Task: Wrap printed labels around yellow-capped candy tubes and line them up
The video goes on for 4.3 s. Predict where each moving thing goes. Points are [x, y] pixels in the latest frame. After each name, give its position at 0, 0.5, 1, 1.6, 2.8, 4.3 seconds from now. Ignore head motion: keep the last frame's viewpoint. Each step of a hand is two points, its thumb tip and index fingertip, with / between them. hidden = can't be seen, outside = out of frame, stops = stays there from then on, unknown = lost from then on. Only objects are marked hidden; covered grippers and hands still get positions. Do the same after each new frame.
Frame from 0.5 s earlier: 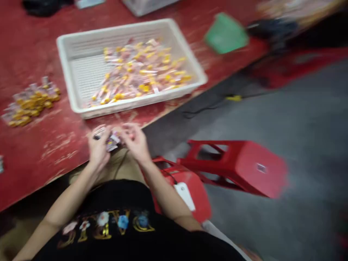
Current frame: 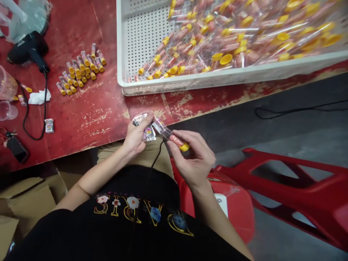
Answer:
stack of printed labels: [146, 127] [142, 132] [142, 134] [139, 133] [143, 137] [117, 138]
yellow-capped candy tube: [174, 138] [175, 142] [169, 142] [173, 155] [178, 147] [107, 126]
left hand: [157, 111]/[149, 117] [153, 118]/[145, 118] [153, 122]/[145, 121] [149, 121]/[142, 120] [157, 127]/[149, 125] [126, 129]/[120, 115]
right hand: [167, 144]/[172, 133] [183, 144]/[186, 134] [179, 147]/[180, 137] [184, 146]/[175, 145] [192, 152]/[186, 145] [130, 131]/[128, 125]

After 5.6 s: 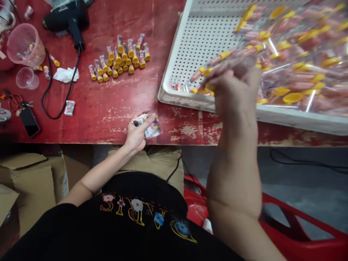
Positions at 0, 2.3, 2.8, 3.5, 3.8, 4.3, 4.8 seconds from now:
stack of printed labels: [148, 126] [205, 138] [222, 147] [200, 149] [183, 146] [169, 143] [179, 146]
yellow-capped candy tube: [217, 74] hidden [281, 238] [293, 189] [260, 179] [207, 170] [218, 161]
white power bank: [208, 226] [225, 226] [219, 225] stops
left hand: [157, 114]/[149, 108] [217, 131]/[222, 132] [240, 137]/[245, 138] [233, 141]/[207, 138] [207, 134]/[189, 134] [188, 131]/[176, 130] [201, 138]/[184, 132]
right hand: [199, 77]/[203, 84] [218, 220]/[232, 229] [270, 212]/[256, 205] [258, 181]/[276, 176] [250, 172]/[252, 157] [192, 166]/[205, 155] [208, 171]/[213, 152]

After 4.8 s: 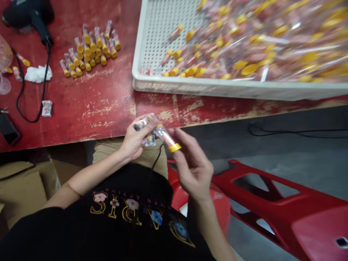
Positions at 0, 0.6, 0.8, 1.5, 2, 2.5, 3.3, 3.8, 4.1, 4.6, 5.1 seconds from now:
stack of printed labels: [146, 132] [179, 133] [173, 132] [152, 132] [100, 130] [112, 115] [161, 126] [162, 134] [149, 130] [145, 134] [140, 133]
yellow-capped candy tube: [168, 138] [300, 127] [225, 125] [169, 124] [94, 46] [93, 47] hidden hidden hidden hidden hidden
yellow-capped candy tube: hidden hidden hidden hidden hidden hidden [179, 130] [198, 142] [211, 149] [186, 141] [173, 146]
left hand: [159, 122]/[149, 119] [216, 119]/[193, 113] [208, 117]/[192, 102] [168, 115]/[165, 105] [99, 118]/[97, 117] [113, 101]/[110, 97] [177, 119]/[166, 107] [179, 125]/[166, 119] [163, 119]/[153, 112] [156, 124]/[151, 114] [148, 119]/[144, 116]
right hand: [170, 150]/[170, 133] [211, 135]/[218, 126] [203, 136]/[211, 129] [176, 134]/[181, 126] [108, 49]/[105, 47] unknown

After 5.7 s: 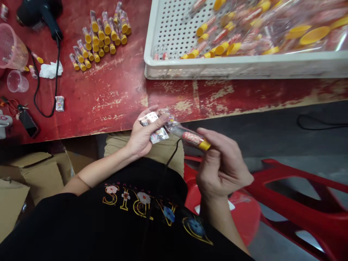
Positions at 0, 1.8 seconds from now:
stack of printed labels: [154, 127] [100, 99]
left hand: [169, 113]/[159, 106] [103, 84]/[103, 92]
right hand: [205, 149]/[208, 135] [158, 23]/[174, 23]

